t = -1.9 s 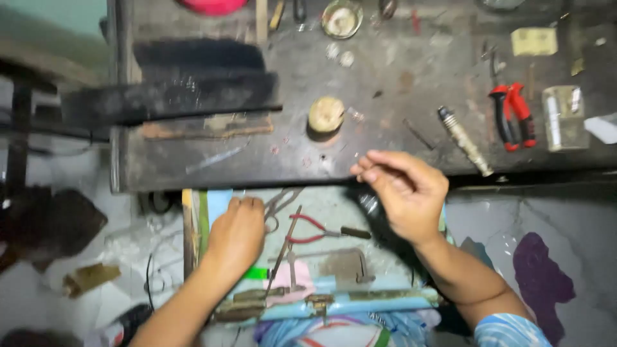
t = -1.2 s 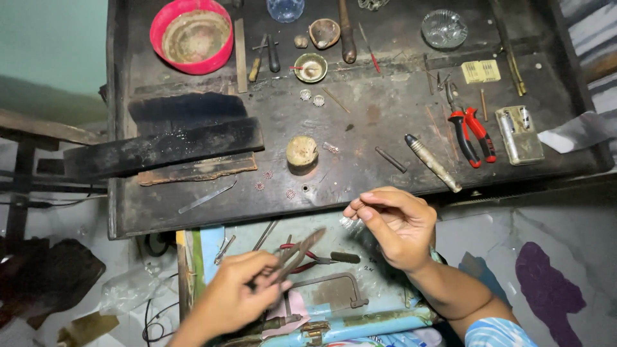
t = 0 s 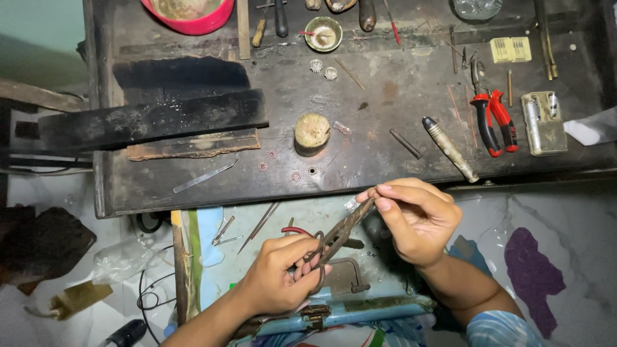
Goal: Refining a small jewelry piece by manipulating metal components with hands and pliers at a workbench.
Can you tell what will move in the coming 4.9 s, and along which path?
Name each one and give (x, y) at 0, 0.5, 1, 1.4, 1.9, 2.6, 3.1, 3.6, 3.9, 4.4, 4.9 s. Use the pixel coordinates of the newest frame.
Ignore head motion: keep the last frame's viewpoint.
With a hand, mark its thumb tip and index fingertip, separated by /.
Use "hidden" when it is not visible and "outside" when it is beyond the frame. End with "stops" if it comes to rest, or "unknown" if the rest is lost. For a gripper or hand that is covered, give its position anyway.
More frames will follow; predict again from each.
dark metal shears: (336, 236) (332, 235) (329, 237) (328, 239) (329, 247) (276, 221) (258, 226) stops
small red-handled pliers: (298, 231) (298, 231) (298, 231) (298, 231) (298, 231) (298, 231) (306, 245) (319, 254) (320, 248) (297, 247) (279, 257)
small metal jewelry piece: (374, 196) (370, 196) (368, 196) (368, 198) (369, 197) (357, 192) (347, 197) (353, 215) (346, 227) (344, 235) (335, 243)
left hand: (327, 264)/(312, 269) (325, 262)/(311, 269) (325, 264)/(308, 271) (327, 263)/(306, 273) (325, 266)/(312, 275) (264, 240)/(262, 227) (306, 255)/(308, 239) (321, 249)/(328, 242) (332, 246)/(342, 231) (324, 247)/(334, 230) (323, 251)/(333, 249)
right hand: (381, 195)/(379, 192) (376, 198)/(376, 195) (374, 197)/(372, 194) (373, 199)/(373, 200) (375, 196)/(377, 198) (355, 196)/(360, 186) (349, 202)/(357, 186) (352, 217)/(359, 211) (347, 232)/(357, 223) (341, 242)/(347, 216) (336, 247)/(341, 238)

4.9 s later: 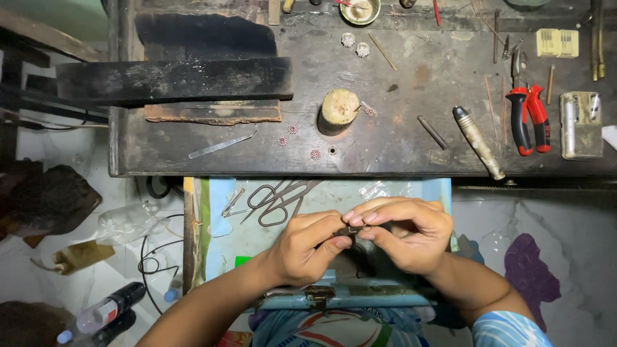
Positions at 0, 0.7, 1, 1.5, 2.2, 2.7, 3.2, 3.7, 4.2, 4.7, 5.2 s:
small red-handled pliers: (341, 232) (340, 234) (341, 233) (320, 239) (336, 286) (347, 326) (334, 293) (325, 227) (316, 217) (313, 214) (315, 223)
small metal jewelry piece: (358, 228) (354, 228) (354, 226) (353, 224) (355, 223) (359, 203) (354, 188) (359, 188) (352, 193) (350, 192) (348, 196)
left hand: (344, 235)/(353, 234) (344, 238)/(345, 247) (345, 238)/(346, 246) (342, 239)/(350, 243) (344, 233)/(344, 254) (347, 216)/(343, 238) (345, 205)/(345, 227) (341, 200)/(343, 219) (341, 200)/(337, 222) (341, 199)/(338, 220) (338, 199)/(336, 211)
right hand: (358, 232)/(364, 224) (359, 227)/(363, 222) (357, 226)/(362, 222) (357, 228)/(365, 221) (364, 223)/(364, 220) (371, 202)/(366, 194) (363, 188)/(366, 181) (363, 192)/(364, 181) (361, 195)/(364, 188) stops

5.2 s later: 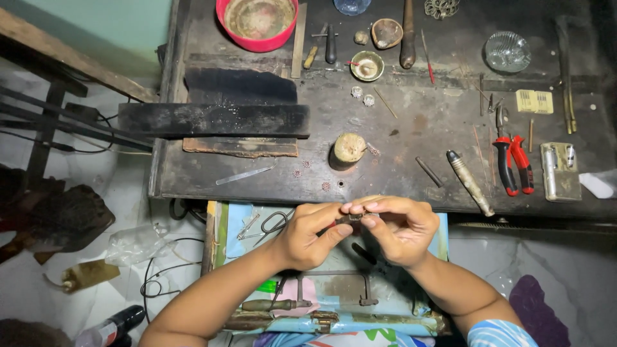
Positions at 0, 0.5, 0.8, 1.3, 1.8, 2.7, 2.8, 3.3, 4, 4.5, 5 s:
small red-handled pliers: (342, 221) (339, 218) (340, 218) (339, 219) (339, 216) (325, 193) (327, 195) (341, 204) (342, 215) (341, 220) (342, 223)
small metal jewelry piece: (357, 217) (363, 218) (363, 217) (358, 216) (356, 215) (351, 183) (350, 184) (359, 199) (358, 216) (356, 221) (361, 222)
left hand: (349, 219)/(346, 230) (347, 218)/(343, 222) (350, 217)/(347, 219) (344, 219)/(341, 222) (344, 216)/(343, 221) (333, 194)/(342, 196) (335, 198)/(343, 198) (345, 205)/(353, 204) (344, 210)/(346, 206) (344, 208)/(340, 216) (344, 211)/(338, 219)
right hand: (364, 218)/(367, 209) (356, 224)/(364, 207) (358, 222)/(364, 215) (360, 219)/(363, 214) (361, 216)/(363, 207) (364, 185)/(373, 166) (364, 187)/(374, 165) (364, 194)/(370, 185) (362, 215)/(364, 211) (361, 219)/(365, 214) (364, 219)/(370, 219)

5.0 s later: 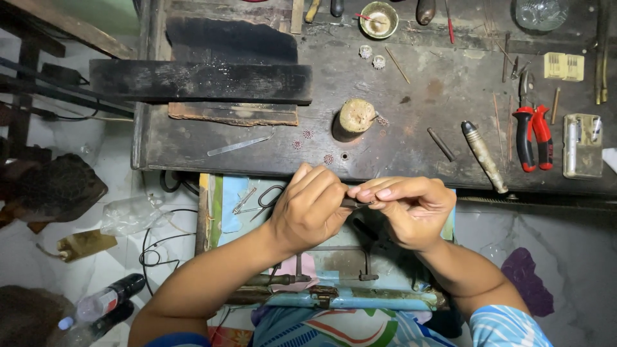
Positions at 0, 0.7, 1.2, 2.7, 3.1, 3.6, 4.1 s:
left hand: (350, 190)/(343, 199) (349, 192)/(344, 198) (364, 211)/(365, 207) (357, 209)/(357, 227) stops
right hand: (373, 200)/(379, 200) (374, 204)/(380, 202) (387, 201)/(381, 194) (375, 205)/(381, 193) stops

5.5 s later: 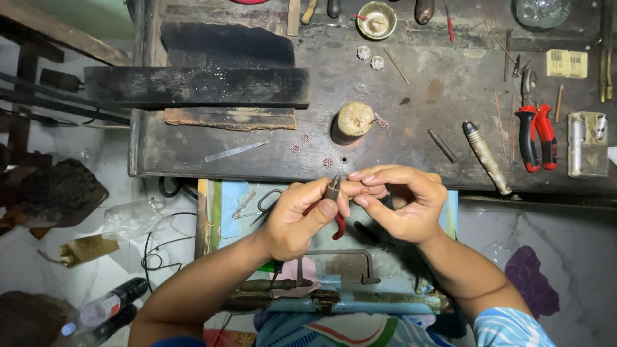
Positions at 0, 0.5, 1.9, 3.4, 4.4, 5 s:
small red-handled pliers: (330, 201) (330, 200) (330, 203) (352, 200) (341, 166) (344, 160)
small metal jewelry piece: (344, 179) (345, 179) (345, 183) (370, 190) (353, 142) (353, 140)
left hand: (340, 194)/(352, 213) (338, 195)/(350, 214) (339, 204)/(347, 223) (358, 201)/(359, 221) (345, 163)/(351, 184) (348, 163)/(355, 182)
right hand: (358, 196)/(366, 184) (355, 199)/(366, 185) (358, 200)/(367, 189) (368, 194)/(378, 188) (352, 147)/(357, 138) (351, 145)/(357, 140)

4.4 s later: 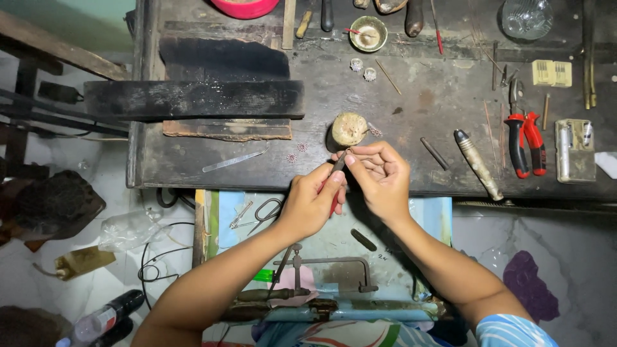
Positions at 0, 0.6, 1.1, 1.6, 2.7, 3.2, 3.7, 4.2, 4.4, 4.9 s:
small red-handled pliers: (335, 175) (338, 169) (339, 167) (343, 202) (347, 198) (345, 194) (341, 175) (341, 170) stops
small metal jewelry piece: (347, 152) (347, 150) (348, 151) (353, 195) (353, 182) (353, 178) (350, 159) (350, 153) stops
left hand: (340, 172)/(346, 193) (343, 172)/(350, 191) (343, 172)/(350, 193) (346, 204)/(344, 216) (354, 206)/(350, 221) (355, 199)/(351, 214) (346, 178)/(348, 203) (345, 174)/(351, 193) stops
right hand: (346, 157)/(351, 148) (345, 155)/(351, 150) (344, 155)/(350, 151) (355, 198)/(369, 185) (360, 186)/(368, 184) (358, 181)/(366, 176) (351, 163)/(359, 153) (349, 157)/(355, 152) stops

